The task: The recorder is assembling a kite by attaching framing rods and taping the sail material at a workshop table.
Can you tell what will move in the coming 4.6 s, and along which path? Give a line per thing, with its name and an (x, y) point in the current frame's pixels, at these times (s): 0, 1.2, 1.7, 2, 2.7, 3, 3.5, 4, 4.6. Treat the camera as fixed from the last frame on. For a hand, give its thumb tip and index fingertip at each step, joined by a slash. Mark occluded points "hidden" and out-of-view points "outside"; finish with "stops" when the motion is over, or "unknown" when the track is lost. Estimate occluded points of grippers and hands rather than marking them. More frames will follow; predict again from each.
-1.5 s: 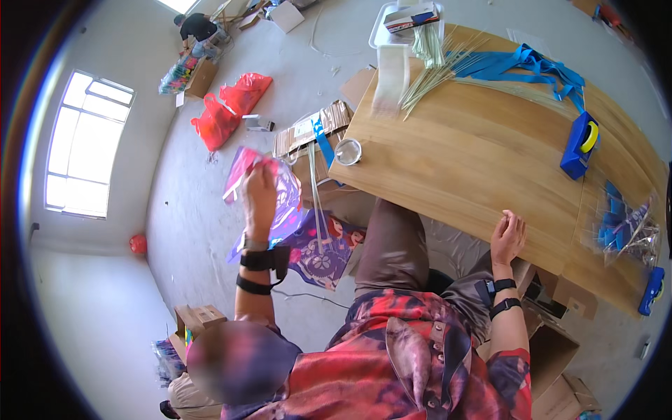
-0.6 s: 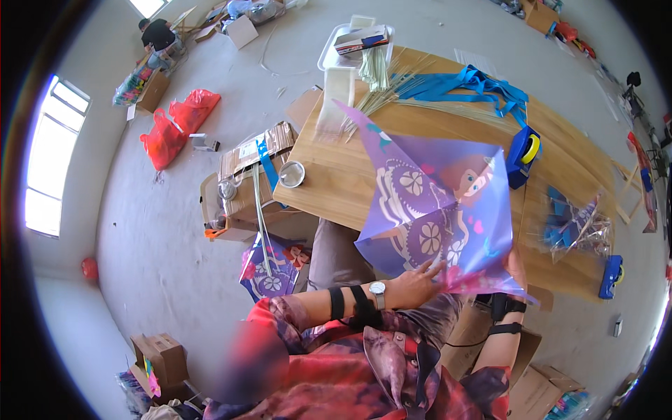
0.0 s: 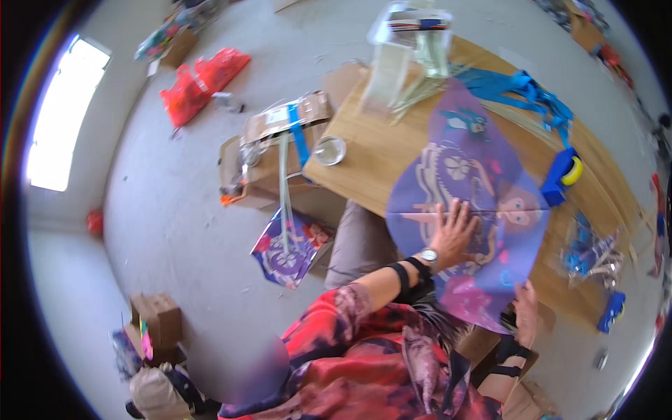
purple princess-print kite sail: (469, 205) (461, 195) (465, 193) (466, 193) (464, 193) (463, 193) (463, 194) (462, 194) (471, 189)
left hand: (473, 259)/(476, 216) (425, 248)/(448, 204) (448, 228)/(455, 216) (446, 227)/(452, 212) (449, 221)/(453, 207) (449, 222)/(453, 198) (442, 224)/(464, 213) (408, 207)/(420, 185) (409, 210)/(403, 169)
right hand: (517, 283)/(515, 278) (440, 268)/(439, 261) (472, 241)/(478, 226) (475, 242)/(482, 227) (477, 239)/(491, 223) (475, 245)/(492, 225) (470, 248)/(476, 225) (491, 260)/(513, 241) (490, 253)/(524, 239)

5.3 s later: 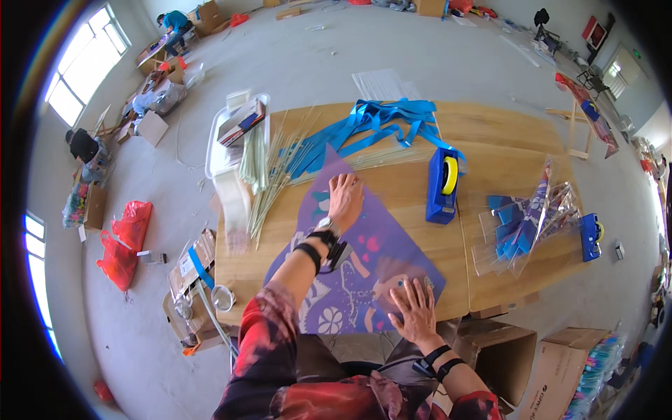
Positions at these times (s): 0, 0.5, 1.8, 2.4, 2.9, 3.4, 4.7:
thin pale kite rod: hidden hidden (394, 293) (396, 291) (393, 288) (385, 289) (358, 291)
left hand: (361, 191)/(364, 182) (373, 167)/(373, 163) (376, 291)/(372, 291) (380, 288)/(375, 286) (380, 283)/(381, 278) (369, 283)/(367, 280) (296, 306)/(296, 292)
right hand: (391, 315)/(392, 290) (391, 318)/(392, 292) (424, 300)/(428, 289) (437, 295)/(444, 282) (434, 296)/(439, 277) (433, 295)/(438, 277) (440, 295)/(443, 276)

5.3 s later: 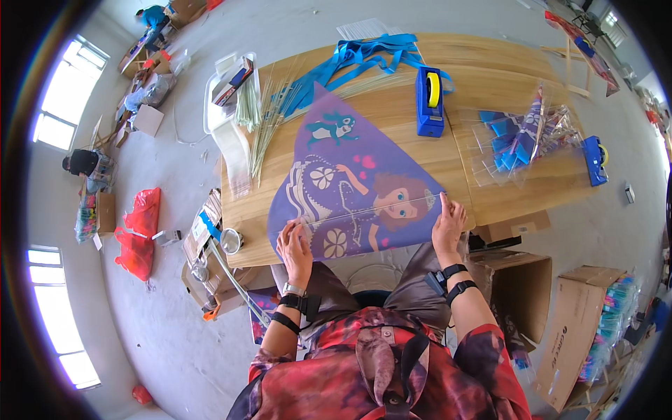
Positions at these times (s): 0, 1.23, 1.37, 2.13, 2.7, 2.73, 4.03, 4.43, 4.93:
thin pale kite rod: (359, 212) (331, 207) stops
long strip of clear tape: hidden hidden hidden (422, 131) (432, 122) (432, 121) (358, 226) (365, 217) (370, 211)
left hand: (302, 241)/(300, 226) (345, 200)/(346, 186) (387, 177)/(389, 166) (413, 129)/(418, 131) (430, 124)/(430, 130) (433, 125)/(432, 131) (271, 227)/(272, 225) (280, 231)/(279, 229) (288, 231)/(287, 229)
right hand: (442, 215)/(443, 193) (453, 167)/(460, 157) (450, 132)/(454, 126) (440, 166)/(438, 173) (435, 304)/(431, 306) (434, 303)/(430, 305) (446, 232)/(448, 226) (454, 209)/(454, 210) (455, 195)/(454, 195)

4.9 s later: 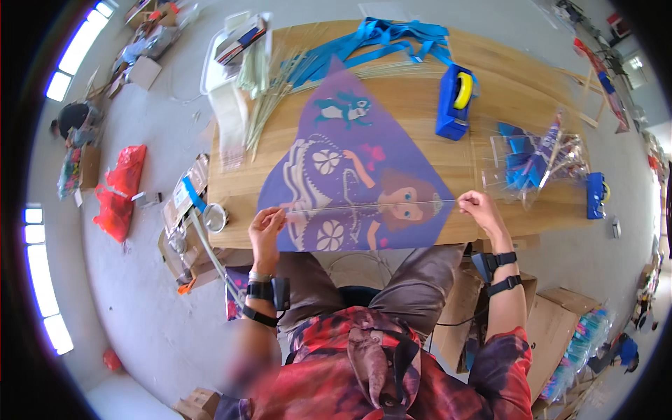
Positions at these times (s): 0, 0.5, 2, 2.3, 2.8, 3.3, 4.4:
right hand: (460, 203)/(459, 202) (460, 204)/(460, 205) (463, 201)/(469, 192) stops

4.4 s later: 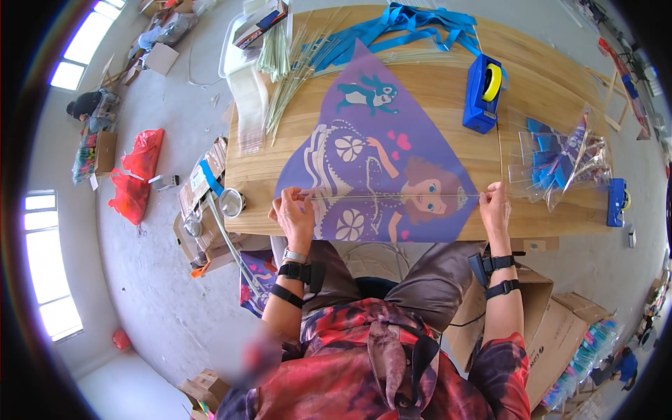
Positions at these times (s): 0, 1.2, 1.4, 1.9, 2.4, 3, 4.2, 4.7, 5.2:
purple princess-print kite sail: (374, 166) (374, 166) (374, 166) (374, 166) (374, 166) (374, 166) (361, 210) (379, 263) (390, 266)
left hand: (306, 200)/(298, 190) (313, 218)/(310, 195) (312, 223)/(309, 200) (314, 222)/(309, 198) (366, 225)/(363, 196) (323, 222)/(311, 194) (446, 210)/(446, 191) (474, 227)/(476, 205) (493, 249)/(502, 226)

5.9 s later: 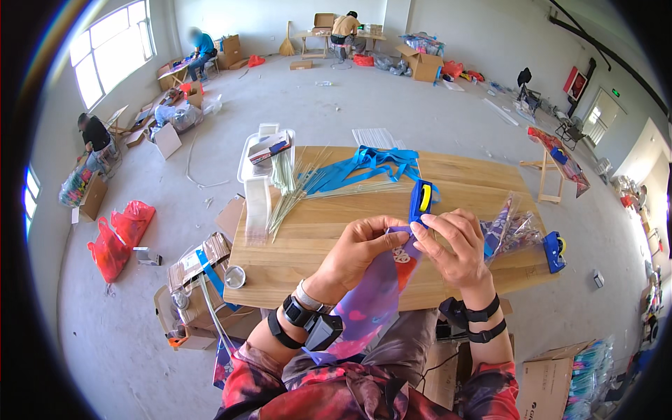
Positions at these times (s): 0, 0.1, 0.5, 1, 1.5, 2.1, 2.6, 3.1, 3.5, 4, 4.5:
purple princess-print kite sail: (370, 297) (370, 296) (381, 282) (383, 275) (379, 270) (381, 271) (383, 271) (373, 277) (371, 282) (367, 291) (367, 290)
short piece of clear tape: hidden hidden hidden hidden (425, 223) (424, 224) (429, 249) (402, 216) (391, 226) stops
left hand: (403, 232)/(412, 231) (402, 232)/(410, 230) (398, 232)/(402, 229) (383, 240)/(384, 235) (372, 236)/(374, 231) (373, 234)/(376, 230) (380, 233)/(384, 228) (372, 230)/(376, 225) (374, 235)/(380, 223) stops
right hand: (418, 241)/(415, 227) (418, 243)/(414, 228) (405, 225)/(410, 220) (436, 200)/(428, 205) (426, 221)/(426, 225) (425, 222)/(426, 225) (434, 253)/(435, 258) (421, 222)/(400, 222) (412, 222)/(392, 220) (413, 223)/(391, 225) (414, 222)/(392, 228)

